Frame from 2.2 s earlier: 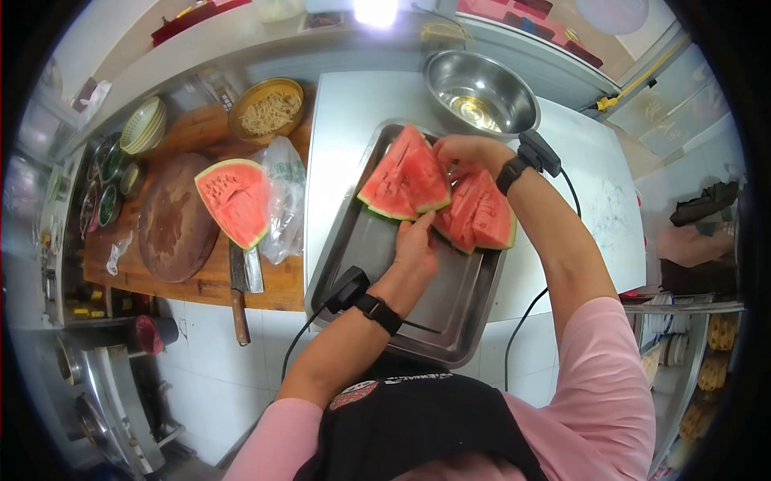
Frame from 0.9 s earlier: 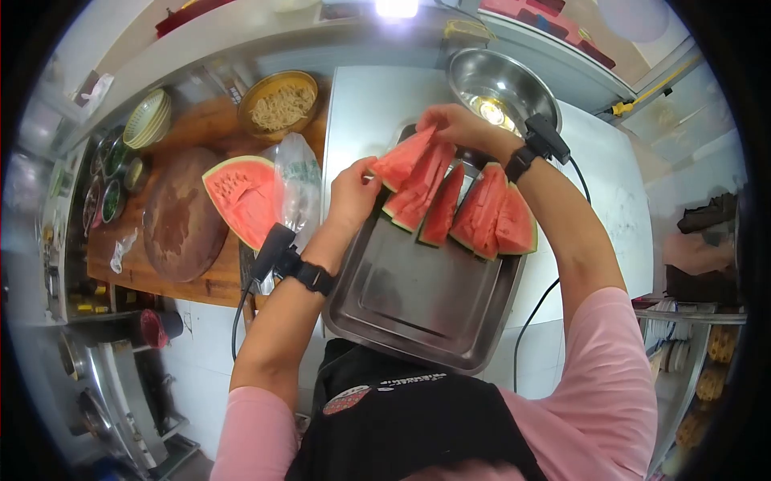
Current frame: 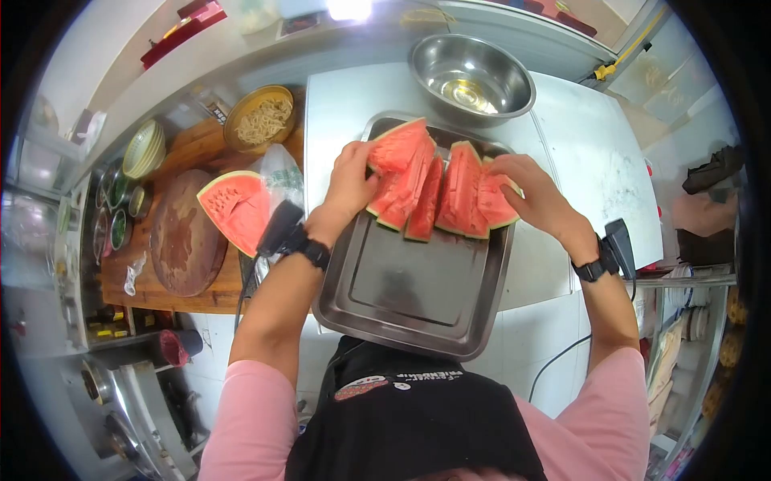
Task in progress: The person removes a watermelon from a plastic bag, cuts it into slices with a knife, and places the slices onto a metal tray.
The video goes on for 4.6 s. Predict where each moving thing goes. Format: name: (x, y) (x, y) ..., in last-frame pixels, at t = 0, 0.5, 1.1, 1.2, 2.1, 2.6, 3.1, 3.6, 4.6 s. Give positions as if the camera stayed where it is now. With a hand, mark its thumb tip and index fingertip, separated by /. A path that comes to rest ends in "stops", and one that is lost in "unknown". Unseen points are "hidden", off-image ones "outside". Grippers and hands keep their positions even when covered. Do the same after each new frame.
large watermelon wedge: (236, 210) (236, 210) (232, 215) (232, 215) (162, 235) (162, 240) (75, 266) (75, 266) (175, 236)
cleaver with wooden handle: (249, 284) (249, 284) (249, 284) (249, 284) (249, 284) (249, 284) (249, 284) (263, 281) (198, 245)
left hand: (373, 173)/(375, 144) (221, 266)/(217, 257) (208, 177)/(224, 180) (212, 179)/(225, 183) (145, 241)/(151, 232) (149, 236)/(157, 226) (76, 289)/(75, 287) (42, 340)/(42, 344) (137, 233)/(153, 229)
right hand: (506, 185)/(495, 170) (365, 345)/(358, 342) (257, 237)/(272, 236) (253, 232)/(269, 230) (171, 242)/(187, 226) (203, 288)/(212, 277) (234, 308)/(241, 299) (257, 322)/(263, 311) (187, 281)/(193, 272)

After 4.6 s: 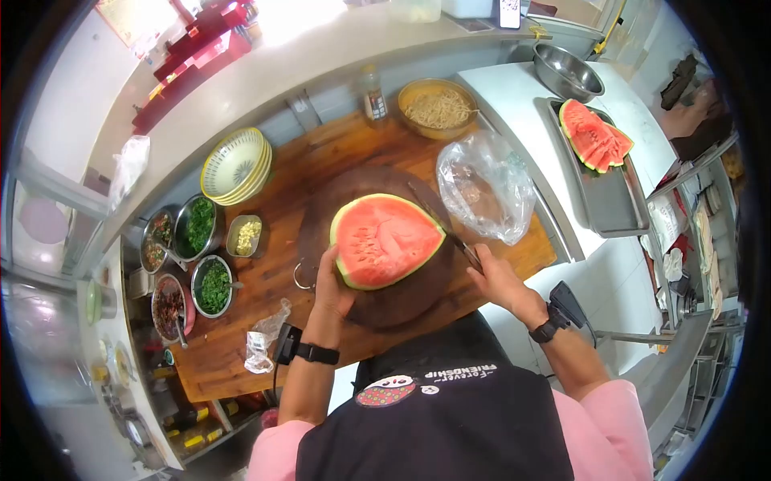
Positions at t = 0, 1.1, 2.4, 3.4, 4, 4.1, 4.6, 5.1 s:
large watermelon wedge: (384, 240) (381, 256) (369, 271) (365, 270) (368, 282) (365, 279) stops
cleaver with wooden handle: (448, 231) (410, 248) (398, 262) (388, 250) (398, 266) (397, 256) (387, 276) (377, 272)
left hand: (335, 245)/(354, 236) (345, 259)/(350, 247) (329, 281)/(348, 266) (342, 289)/(339, 267) (337, 295)/(343, 277) (334, 292)/(339, 274) (327, 291)/(340, 276) (324, 288)/(337, 277)
right hand: (471, 268)/(477, 253) (440, 289)/(451, 281) (435, 309)/(450, 300) (413, 284)/(425, 275) (422, 301)/(435, 294) (428, 298)/(443, 291) (423, 330)/(441, 322) (401, 313)/(416, 307)

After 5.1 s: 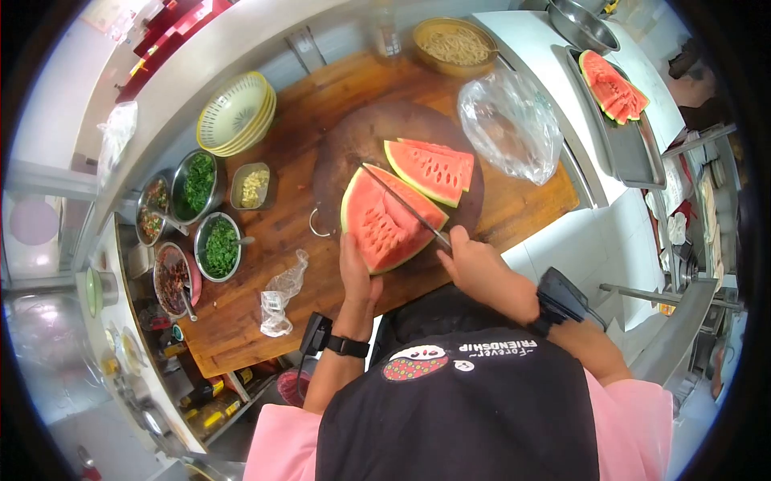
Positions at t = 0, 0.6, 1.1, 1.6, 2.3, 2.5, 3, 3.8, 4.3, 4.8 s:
large watermelon wedge: (388, 220) (384, 217) (385, 227) (383, 228) (380, 229) (379, 229) (374, 229) stops
cleaver with wooden handle: (412, 210) (411, 212) (420, 216) (412, 226) (404, 229) (394, 220) (393, 221) (390, 217) (395, 215) (389, 234)
left hand: (350, 233)/(363, 220) (345, 230)/(356, 219) (353, 236)/(364, 224) (348, 238)/(357, 227) (348, 240)/(356, 227) (348, 240)/(356, 230) (330, 159)/(331, 153) (316, 209)/(328, 204) (371, 244)/(365, 238) (350, 249)/(353, 242)
right hand: (442, 254)/(458, 246) (443, 256)/(458, 248) (440, 247)/(452, 238) (463, 279)/(479, 266) (442, 279)/(460, 269) (429, 266)/(447, 253) (428, 260)/(445, 250) (417, 249)/(434, 241) (426, 252)/(439, 241) (435, 286)/(453, 272)

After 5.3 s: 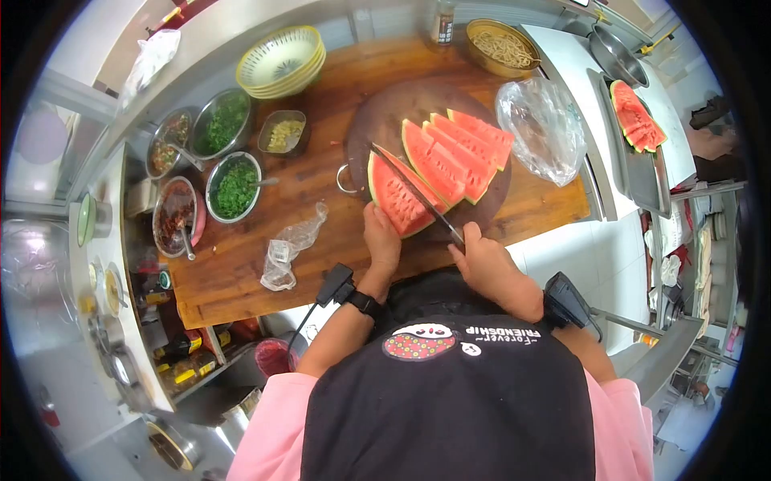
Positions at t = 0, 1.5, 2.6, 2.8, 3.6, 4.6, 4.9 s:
large watermelon wedge: (402, 192) (394, 201) (403, 202) (408, 194) (426, 173) (527, 177) (657, 178)
cleaver with wooden handle: (422, 198) (414, 200) (544, 159) stops
watermelon slice: (432, 164) (432, 164) (432, 164) (432, 164) (451, 164) (541, 166) (659, 175)
left hand: (377, 207)/(381, 203) (379, 199)/(376, 197) (387, 187)/(361, 152) (394, 174)/(375, 136) (428, 112)/(425, 123) (514, 110)/(514, 112) (660, 134)/(656, 135)
right hand: (454, 249)/(471, 241) (441, 229)/(454, 217) (440, 249)/(446, 235) (412, 231)/(437, 219) (451, 206)/(463, 192) (565, 209)/(548, 178) (671, 210)/(663, 189)

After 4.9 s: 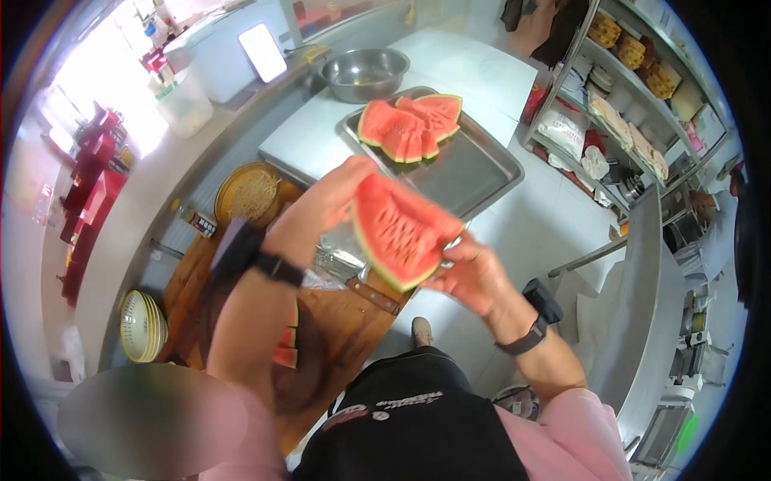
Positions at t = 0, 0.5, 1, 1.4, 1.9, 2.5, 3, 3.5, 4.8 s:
large watermelon wedge: (401, 234) (440, 187) (432, 191) stops
bunch of three watermelon slices: (286, 335) (286, 335) (286, 335) (286, 335) (266, 329) stops
watermelon slice: (422, 207) (446, 181) (462, 164) (462, 164) (462, 164) (462, 164) (456, 169) (466, 164) (453, 171)
left hand: (377, 167)/(380, 168) (427, 148)/(424, 153) (348, 161)/(346, 162) (203, 326)/(210, 329) (224, 304)/(241, 306) (195, 325)/(192, 316) (474, 194)/(481, 186) (480, 201)/(476, 198) (228, 317)/(230, 310)
right hand: (447, 251)/(435, 220) (473, 192)/(461, 195) (473, 202)/(467, 192) (316, 353)/(319, 306) (279, 352)/(297, 311) (501, 168)/(503, 168) (479, 181)/(490, 181) (478, 184)/(483, 185) (479, 196)/(480, 176)

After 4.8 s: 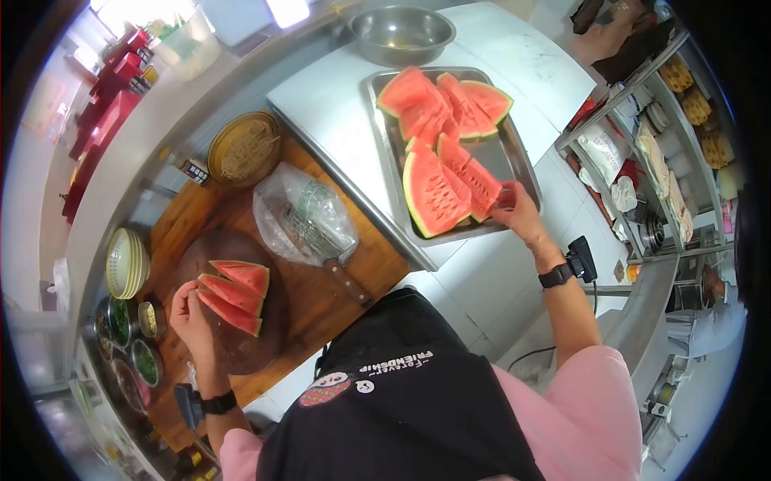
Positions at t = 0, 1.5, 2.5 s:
bunch of three watermelon slices: (235, 295) (240, 291) (533, 177)
left hand: (194, 289)/(197, 282) (212, 264)/(224, 265) (525, 125)/(525, 135)
right hand: (492, 212)/(501, 188) (252, 317)/(267, 281) (564, 218)/(557, 191)

